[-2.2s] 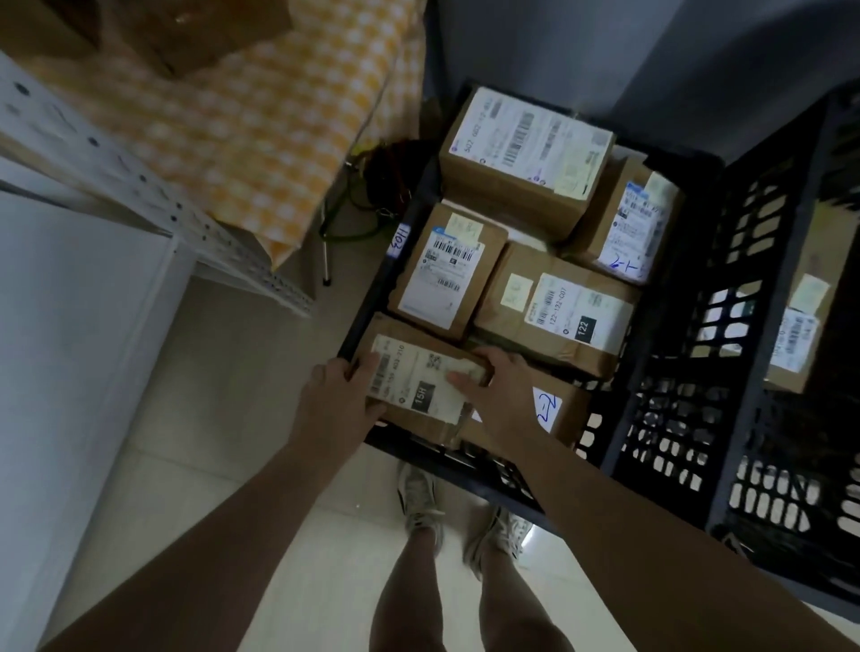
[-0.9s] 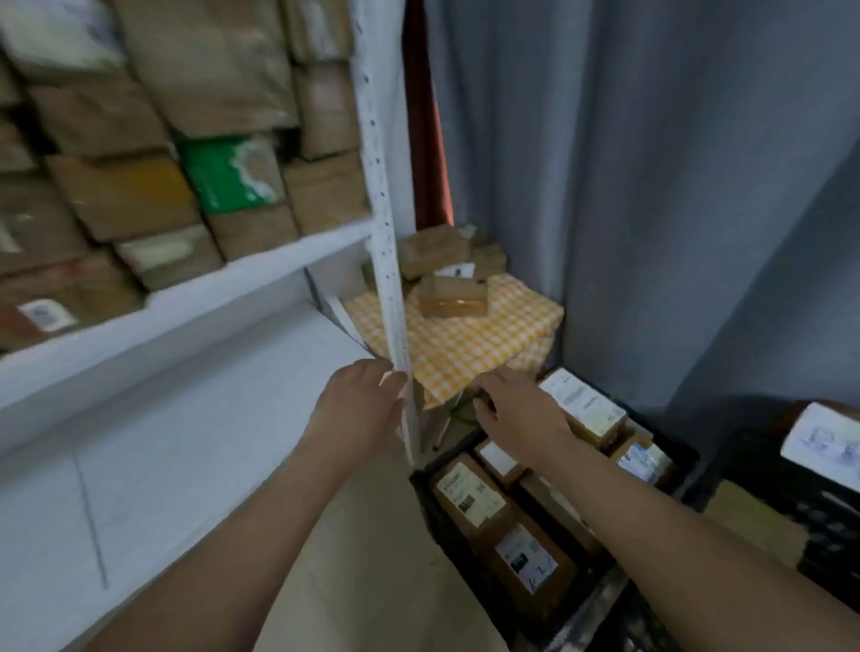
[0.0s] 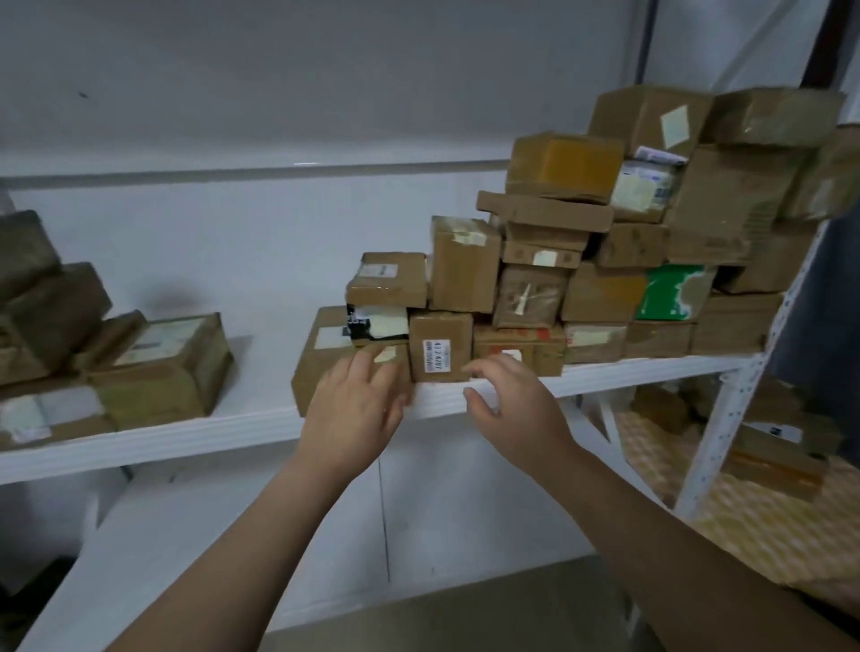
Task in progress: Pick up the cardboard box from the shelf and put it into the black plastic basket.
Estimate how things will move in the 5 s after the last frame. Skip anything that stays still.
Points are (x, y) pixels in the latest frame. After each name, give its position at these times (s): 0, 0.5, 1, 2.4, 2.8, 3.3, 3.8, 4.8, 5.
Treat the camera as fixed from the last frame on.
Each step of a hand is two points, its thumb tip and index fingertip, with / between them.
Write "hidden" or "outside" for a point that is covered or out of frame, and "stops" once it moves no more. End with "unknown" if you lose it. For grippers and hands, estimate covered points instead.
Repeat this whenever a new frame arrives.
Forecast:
flat cardboard box with small barcode label: (388, 278) (380, 272) (304, 277) (140, 301) (125, 326) (128, 343) stops
small box with black and white sides: (378, 321) (378, 321) (378, 321) (378, 321) (378, 321) (378, 321) (375, 301) (309, 272) (277, 260)
left hand: (391, 406)/(386, 373) (364, 295)/(378, 266) (276, 307)/(280, 279) (115, 355)/(129, 312) (125, 362)/(124, 332) (227, 330)/(234, 312) (357, 286)/(359, 297) (274, 307)/(275, 286) (263, 302)/(245, 276)
right hand: (468, 386)/(461, 367) (397, 319)/(405, 287) (373, 300)/(354, 274) (143, 350)/(142, 319) (149, 355)/(141, 332) (278, 323)/(281, 311) (375, 316)/(390, 289) (341, 298)/(339, 268) (310, 287)/(313, 256)

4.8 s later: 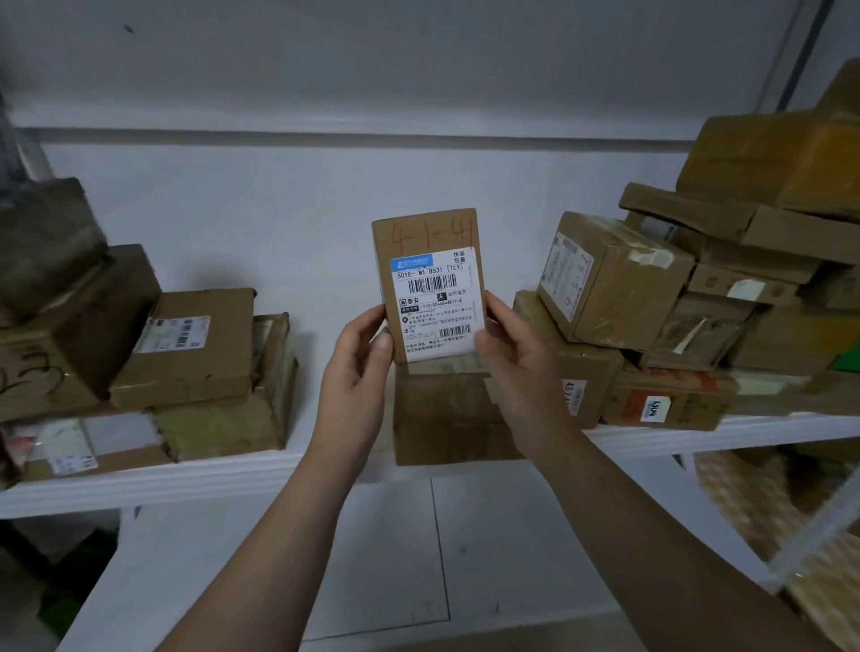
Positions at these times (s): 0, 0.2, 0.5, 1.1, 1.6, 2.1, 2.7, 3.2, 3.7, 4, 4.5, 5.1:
small box with black and white sides: (430, 288) (397, 272) (302, 293) (163, 299) (115, 292) (147, 319) (147, 319) (147, 319) (147, 319) (147, 319) hidden hidden
wide cardboard box with 220 label: (450, 417) (450, 417) (450, 417) (450, 417) (450, 417) (450, 386) (469, 426) (486, 453) (475, 506) (587, 597) outside hidden
left hand: (388, 336)/(388, 305) (383, 334)/(358, 295) (286, 337)/(254, 283) (109, 332)/(119, 292) (202, 362)/(201, 323) (423, 464)/(427, 391) (458, 551)/(424, 476) (407, 459)/(349, 405) (351, 490)/(324, 445) (436, 588)/(399, 492) outside outside
right hand: (476, 329)/(477, 288) (445, 316)/(452, 274) (325, 325)/(348, 281) (177, 323)/(209, 267) (255, 359)/(271, 304) (481, 450)/(483, 405) (476, 483)/(523, 439) (595, 494)/(641, 434) (651, 567)/(684, 525) outside unknown

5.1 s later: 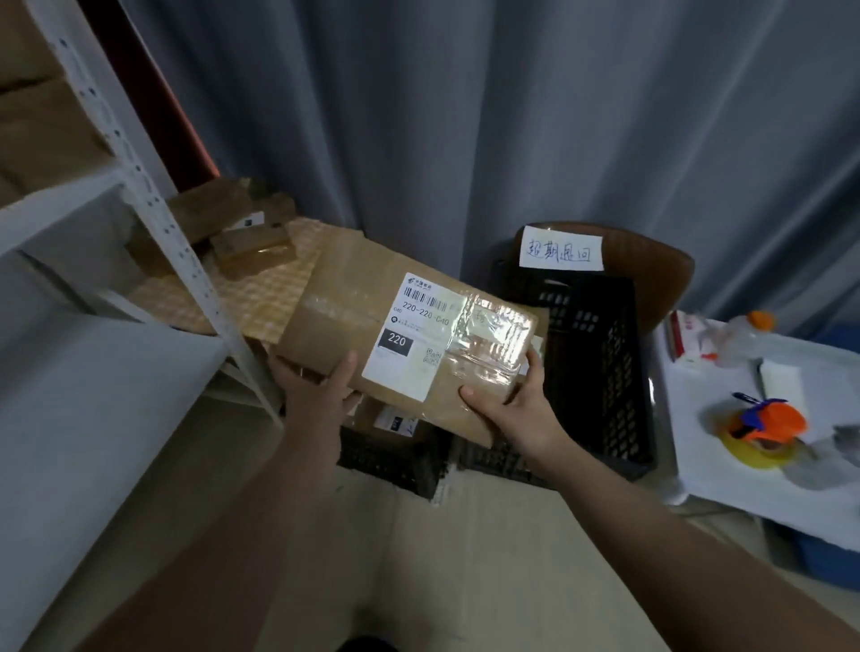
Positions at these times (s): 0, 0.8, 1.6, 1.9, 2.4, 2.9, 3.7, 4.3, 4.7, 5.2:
wide cardboard box with 220 label: (410, 336) (570, 303) (587, 336) (584, 345) (571, 358) (571, 365) (579, 333) (579, 333) hidden hidden
left hand: (355, 353)/(288, 329) (547, 280)/(522, 255) (569, 342)/(558, 325) (548, 357)/(549, 344) (530, 377)/(537, 357) (523, 389)/(537, 356) (534, 329)/(536, 305) (340, 313)/(331, 284) outside unknown
right hand: (464, 393)/(521, 343) (544, 343)/(592, 301) (579, 394)/(567, 352) (570, 390)/(561, 353) (552, 418)/(547, 376) (548, 410)/(565, 363) (565, 342)/(559, 314) (399, 275)/(399, 267) outside outside

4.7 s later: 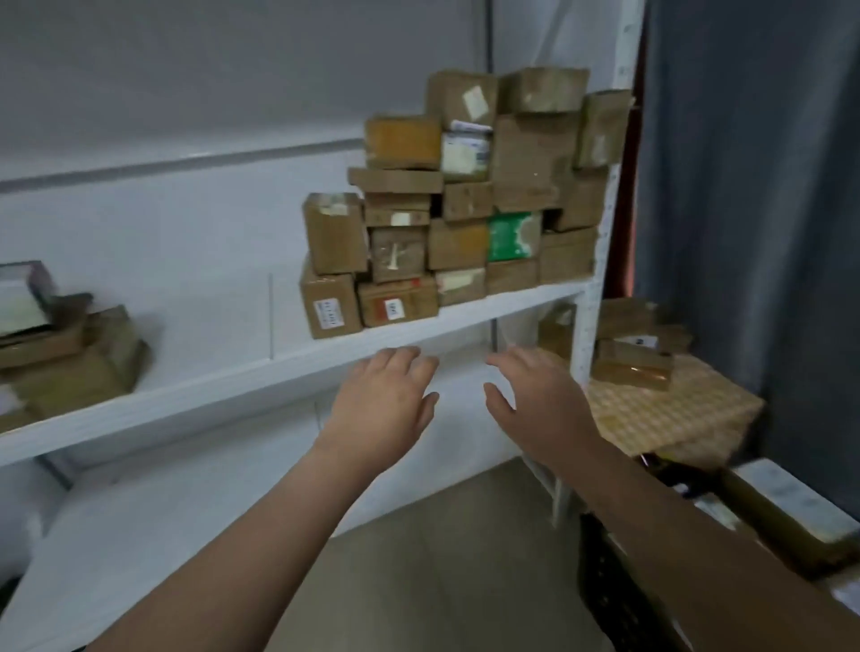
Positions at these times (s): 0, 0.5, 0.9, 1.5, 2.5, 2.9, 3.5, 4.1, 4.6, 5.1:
cardboard box marked 4-3-37 in red: (335, 233) (335, 233) (336, 228) (285, 210) (247, 263) (224, 264) (83, 229) (13, 257) outside outside
left hand: (438, 386)/(434, 347) (325, 282)/(317, 239) (319, 227)/(313, 194) (241, 242)/(244, 212) (150, 238)/(150, 235) (178, 282)/(156, 256) (5, 263)/outside outside outside (175, 307)/(176, 282)
right hand: (490, 386)/(490, 360) (372, 267)/(369, 236) (343, 240)/(350, 206) (281, 260)/(296, 213) (249, 250)/(253, 227) (209, 273)/(239, 273) (40, 228)/(77, 196) outside outside/(11, 211) (232, 302)/(232, 289)

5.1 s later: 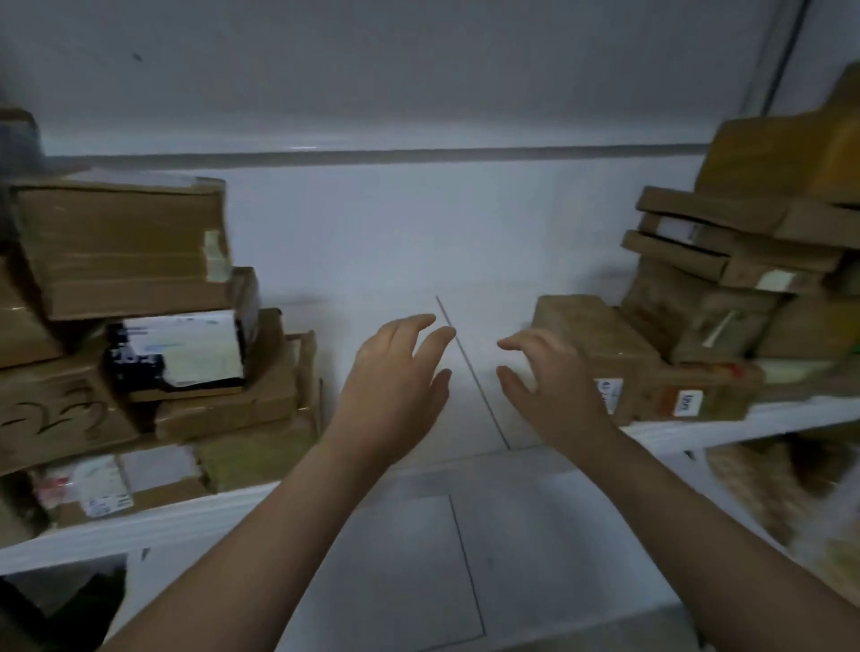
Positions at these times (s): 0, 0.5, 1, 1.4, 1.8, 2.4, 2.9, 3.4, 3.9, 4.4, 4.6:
cardboard box with blue writing and sticky note: (595, 350) (605, 351) (554, 332) (521, 314) (534, 314) (718, 383) outside hidden outside outside outside
left hand: (438, 373)/(440, 333) (605, 361)/(586, 336) (524, 353)/(486, 358) (481, 376)/(471, 355) (512, 365)/(478, 351) (641, 435)/(626, 405) outside unknown
right hand: (501, 370)/(500, 349) (625, 375)/(645, 327) (580, 361)/(588, 330) (546, 364)/(548, 330) (554, 367)/(557, 333) (721, 466)/(761, 431) outside unknown

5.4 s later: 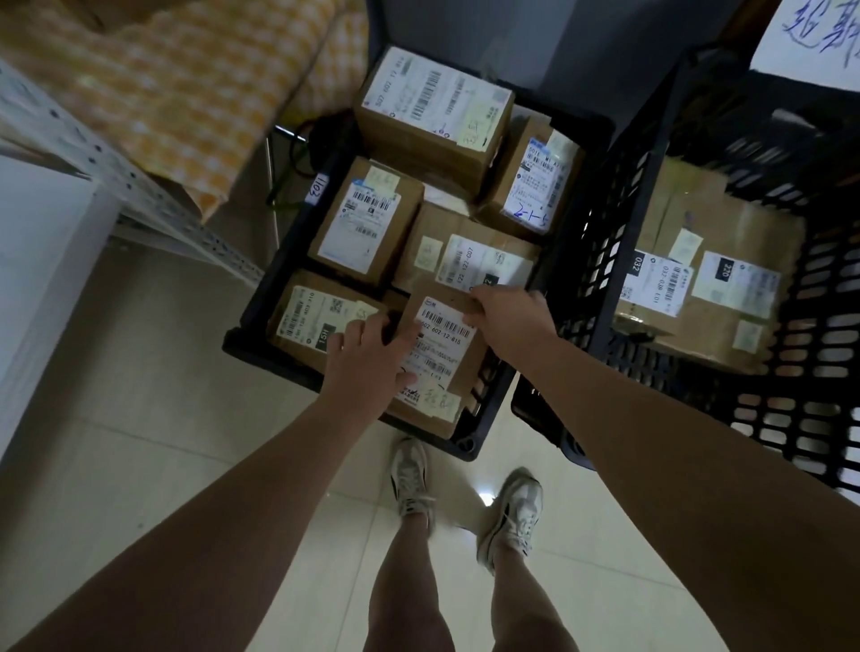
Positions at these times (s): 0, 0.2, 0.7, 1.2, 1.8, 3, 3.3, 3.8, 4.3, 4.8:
cardboard box with blue writing and sticky note: (437, 356) (437, 357) (439, 395) (439, 395) hidden hidden hidden hidden hidden hidden
left hand: (411, 374)/(412, 316) (417, 367)/(416, 313) (353, 358)/(340, 303) unknown
right hand: (468, 308)/(471, 297) (470, 315)/(474, 286) (474, 320)/(463, 280) unknown

